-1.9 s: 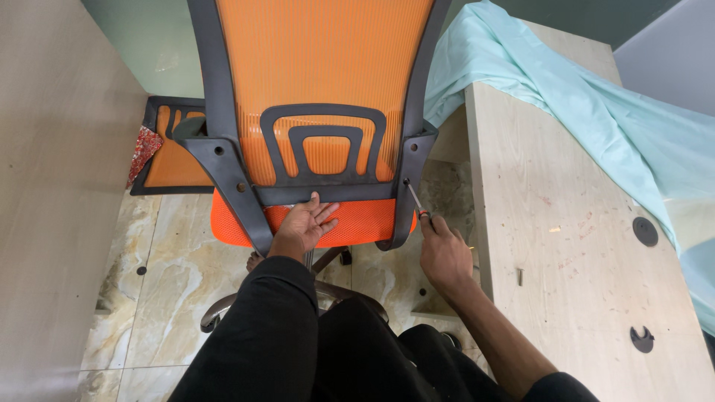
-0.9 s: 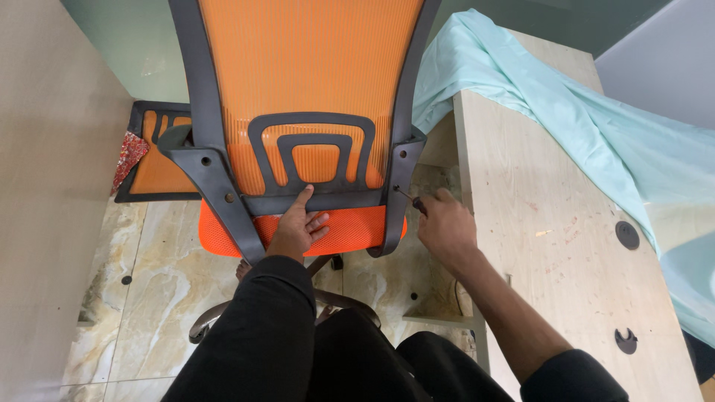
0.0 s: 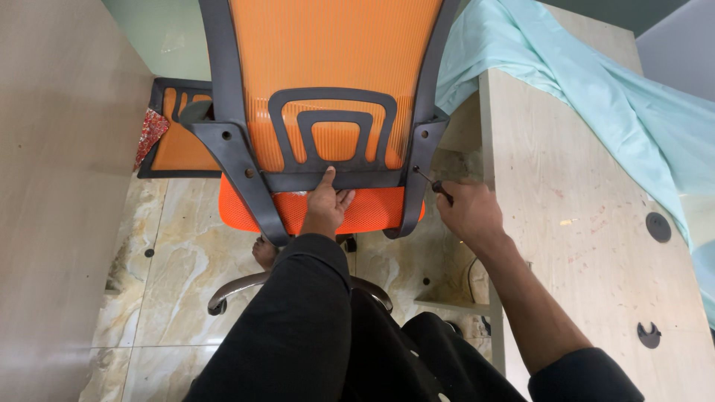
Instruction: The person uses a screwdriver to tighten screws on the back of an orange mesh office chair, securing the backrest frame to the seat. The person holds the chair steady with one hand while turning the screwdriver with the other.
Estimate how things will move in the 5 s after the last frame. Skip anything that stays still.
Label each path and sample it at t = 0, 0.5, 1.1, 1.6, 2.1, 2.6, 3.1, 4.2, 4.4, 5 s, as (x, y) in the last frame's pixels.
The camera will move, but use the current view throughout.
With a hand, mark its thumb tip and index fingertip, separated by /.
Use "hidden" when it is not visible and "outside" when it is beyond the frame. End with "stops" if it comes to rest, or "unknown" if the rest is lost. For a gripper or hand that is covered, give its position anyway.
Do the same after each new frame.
right hand: (444, 197)/(444, 190) (441, 209)/(445, 189) (441, 206)/(452, 200) (442, 184)/(441, 189) (435, 203)/(442, 198) (435, 209)/(447, 203) (442, 190)/(443, 195) (441, 191)/(445, 198) (445, 199)/(451, 191) (443, 198)/(452, 204)

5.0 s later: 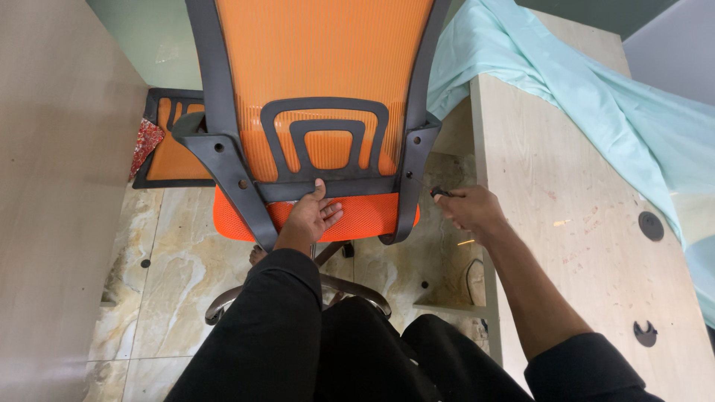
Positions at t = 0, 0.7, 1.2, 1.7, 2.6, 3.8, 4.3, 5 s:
right hand: (437, 201)/(446, 207) (433, 200)/(432, 202) (438, 203)/(445, 196) (439, 195)/(440, 203) (438, 210)/(449, 203) (436, 210)/(442, 203) (440, 212)/(451, 203) (426, 199)/(447, 225)

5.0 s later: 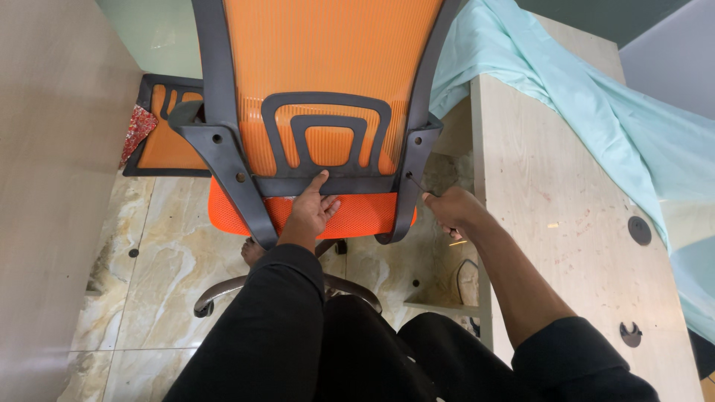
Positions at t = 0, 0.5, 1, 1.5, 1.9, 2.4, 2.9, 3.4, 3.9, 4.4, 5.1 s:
right hand: (424, 195)/(443, 222) (435, 203)/(444, 198) (428, 191)/(443, 206) (432, 188)/(441, 205) (431, 188)/(439, 204) (428, 194)/(437, 195) (430, 187)/(436, 202) (433, 202)/(440, 199) (426, 186)/(436, 208) (441, 209)/(444, 196) (431, 212)/(441, 227)

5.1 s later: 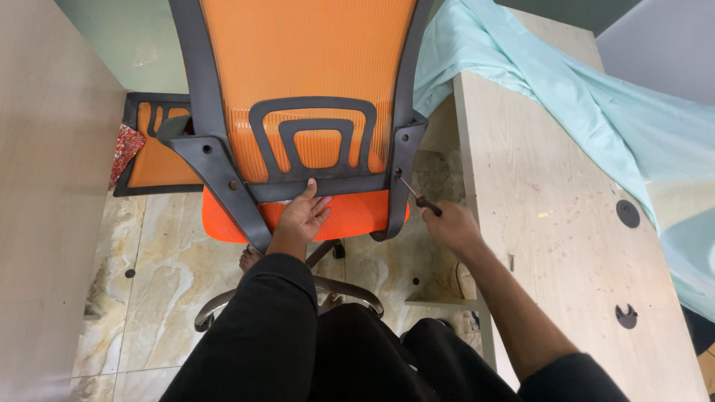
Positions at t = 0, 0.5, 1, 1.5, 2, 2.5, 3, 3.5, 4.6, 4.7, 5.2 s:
screwdriver with black and red handle: (421, 202) (427, 243) (420, 244) (421, 232) (432, 204) (435, 189) (445, 183) (424, 169) (421, 151) (419, 152) (422, 188)
left hand: (314, 178)/(318, 185) (313, 181)/(311, 178) (315, 173)/(306, 176) (315, 168)/(307, 169) (314, 176)/(310, 177) (312, 180)/(313, 181) (304, 181)/(308, 195) (296, 190)/(304, 200) (299, 187)/(302, 192) (298, 186)/(302, 192) (300, 190)/(298, 200)
right hand: (424, 211)/(434, 225) (431, 256)/(438, 264) (427, 254)/(432, 255) (426, 242)/(431, 233) (436, 212)/(440, 203) (437, 199)/(443, 192) (454, 191)/(457, 187) (430, 179)/(430, 178) (427, 159)/(430, 163) (423, 161)/(425, 156) (409, 203)/(414, 205)

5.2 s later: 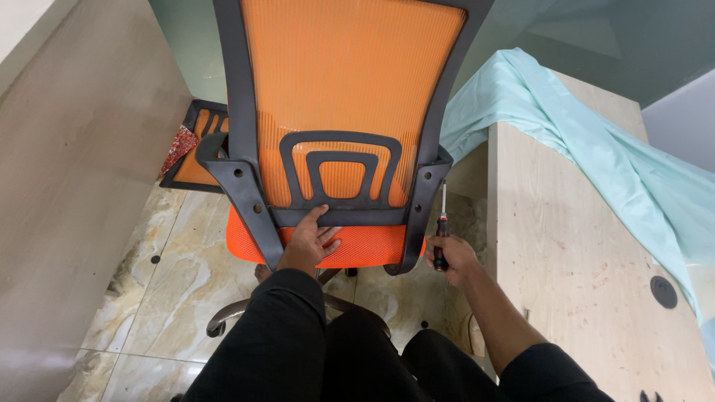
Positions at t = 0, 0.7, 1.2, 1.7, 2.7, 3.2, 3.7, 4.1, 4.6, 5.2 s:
screwdriver with black and red handle: (442, 224) (420, 221) (406, 223) (398, 233) (403, 232) (436, 210) (443, 209) (446, 208) (447, 200) (446, 195)
left hand: (325, 206)/(321, 216) (327, 209)/(320, 221) (324, 209)/(319, 222) (344, 206)/(338, 190) (350, 218)/(348, 193) (356, 231)/(348, 191) (348, 211)/(347, 194) (343, 220)/(344, 197) (338, 224)/(344, 199) (343, 212)/(344, 195)
right hand: (427, 237)/(432, 241) (399, 235)/(409, 237) (399, 249)/(409, 231) (399, 253)/(404, 234) (396, 240)/(415, 238) (432, 239)/(434, 225) (441, 223)/(446, 217) (445, 220)/(448, 215) (447, 213)/(448, 210) (447, 206)/(451, 200)

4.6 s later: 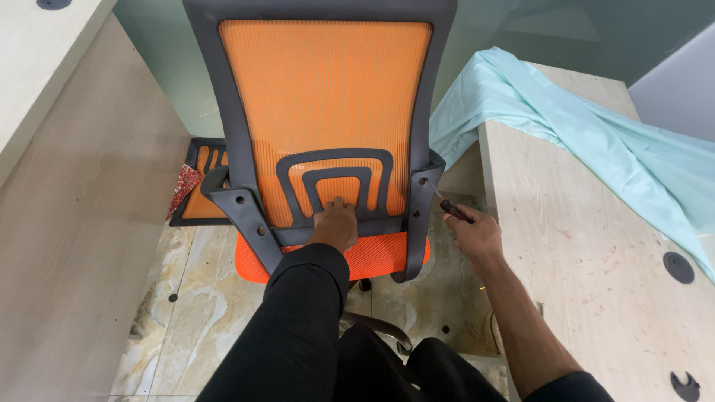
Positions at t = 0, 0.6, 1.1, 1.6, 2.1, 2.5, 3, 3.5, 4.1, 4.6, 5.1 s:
screwdriver with black and red handle: (446, 204) (444, 200) (437, 198) (440, 198) (441, 197) (441, 203) (441, 199) (445, 197) (445, 188) (452, 188) (444, 187)
left hand: (344, 242)/(346, 216) (347, 229)/(346, 212) (347, 227)/(348, 208) (354, 230)/(351, 208) (354, 235)/(350, 210) (355, 236)/(349, 212) (354, 236)/(349, 211) (354, 239)/(349, 213) stops
right hand: (447, 217)/(448, 214) (447, 211)/(450, 203) (435, 212)/(438, 195) (444, 206)/(445, 211) (450, 196)/(448, 199) (441, 210)/(444, 211) (451, 199)/(458, 195) (458, 189)/(477, 197) (450, 191)/(470, 183) (447, 186)/(467, 180) (452, 187)/(460, 180)

